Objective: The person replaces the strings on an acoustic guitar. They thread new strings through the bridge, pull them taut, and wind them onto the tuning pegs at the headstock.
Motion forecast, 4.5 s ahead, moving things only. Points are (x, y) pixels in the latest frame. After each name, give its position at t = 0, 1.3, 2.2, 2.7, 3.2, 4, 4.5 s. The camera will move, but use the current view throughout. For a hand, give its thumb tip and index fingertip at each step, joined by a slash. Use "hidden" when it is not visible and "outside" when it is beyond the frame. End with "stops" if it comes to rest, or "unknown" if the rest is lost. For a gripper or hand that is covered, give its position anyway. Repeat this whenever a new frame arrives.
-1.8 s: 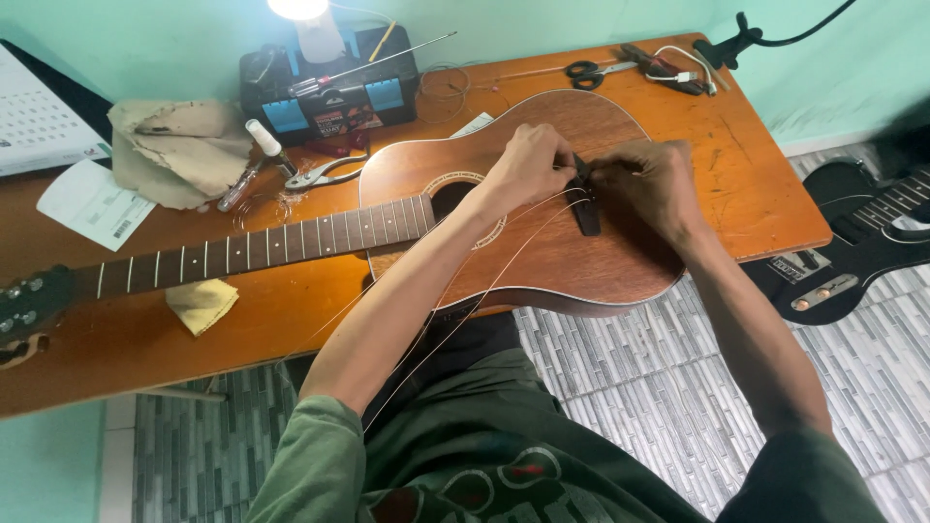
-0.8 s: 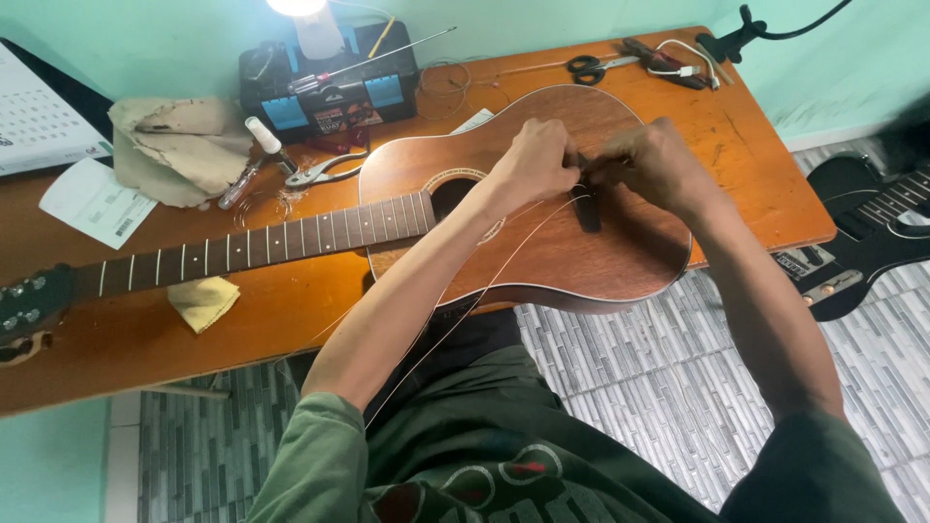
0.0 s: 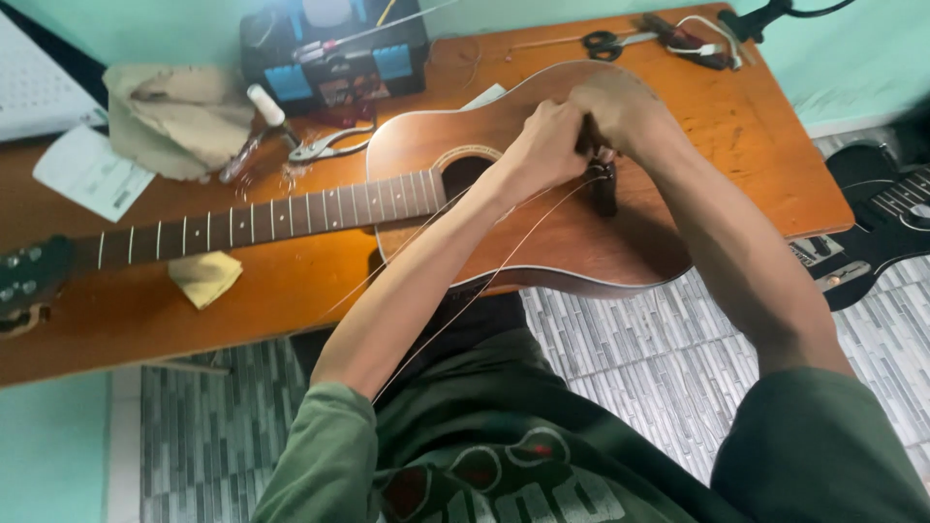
long bronze guitar string: (414, 237) (432, 212) (411, 225) (390, 221) (428, 210) (391, 225) (391, 225)
left hand: (600, 153)/(582, 144) (435, 212)/(460, 215) (358, 412)/(376, 392) (280, 342)/(280, 332) (313, 291)/(292, 255) (312, 288)/(271, 249) (249, 284)/(251, 282)
right hand: (600, 139)/(604, 153) (621, 129)/(602, 130) (611, 158)/(598, 140) (615, 157)/(602, 135) (630, 167)/(616, 138) (630, 228)/(634, 188) (359, 402)/(354, 390)

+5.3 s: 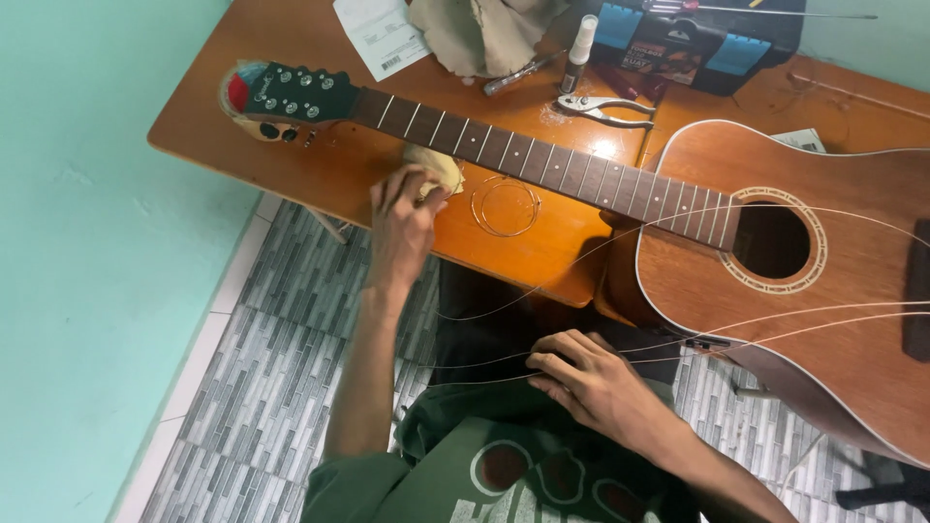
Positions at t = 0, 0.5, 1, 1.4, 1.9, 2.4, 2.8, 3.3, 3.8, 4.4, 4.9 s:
yellow cloth: (434, 171) (422, 168) (431, 175) (431, 175) (431, 175) (434, 170) (455, 139) (458, 126) stops
coiled guitar strings: (504, 206) (504, 206) (511, 213) (514, 239) (555, 337) (629, 391) (823, 315) (682, 62) (689, 63) (682, 69) (694, 60)
left hand: (447, 206)/(449, 186) (492, 194)/(482, 179) (495, 187)/(501, 198) (511, 212)/(505, 208) (562, 297)/(562, 297) (435, 216)/(451, 182) (436, 198)/(443, 195) (543, 65)/(551, 109) (678, 58)/(687, 76) (659, 51)/(679, 79) (675, 52)/(669, 64)
right hand: (532, 386)/(529, 366) (527, 401)/(521, 379) (539, 410)/(530, 384) (554, 382)/(551, 336) (571, 344)/(560, 346) (622, 423)/(619, 443) (783, 305)/(791, 329) (694, 67)/(669, 80) (690, 77)/(669, 83) (707, 73)/(690, 78) (682, 112)/(696, 78)

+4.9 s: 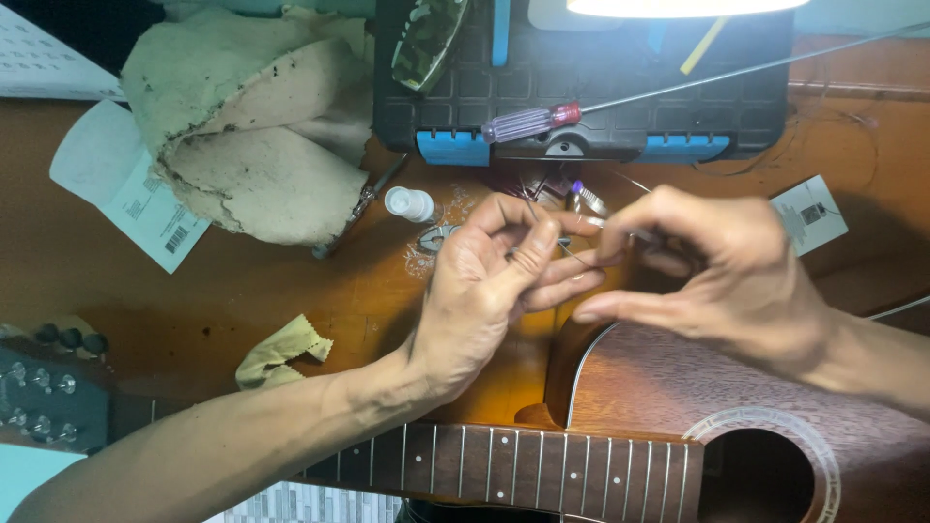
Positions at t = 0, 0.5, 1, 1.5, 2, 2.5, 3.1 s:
coiled guitar strings: (593, 215) (599, 224) (586, 233) (581, 226) (586, 218) (597, 220) (605, 214)
left hand: (552, 231)/(551, 233) (563, 235)/(555, 261) (576, 247)/(576, 250) (555, 228)/(560, 233) (527, 227)/(539, 202) (550, 232)/(514, 234) (549, 220)/(497, 227)
right hand: (587, 321)/(600, 251) (594, 277)/(591, 260) (591, 270)/(590, 265) (595, 259)/(611, 264) (626, 217)/(629, 223) (656, 162)/(636, 214) (696, 161)/(684, 170)

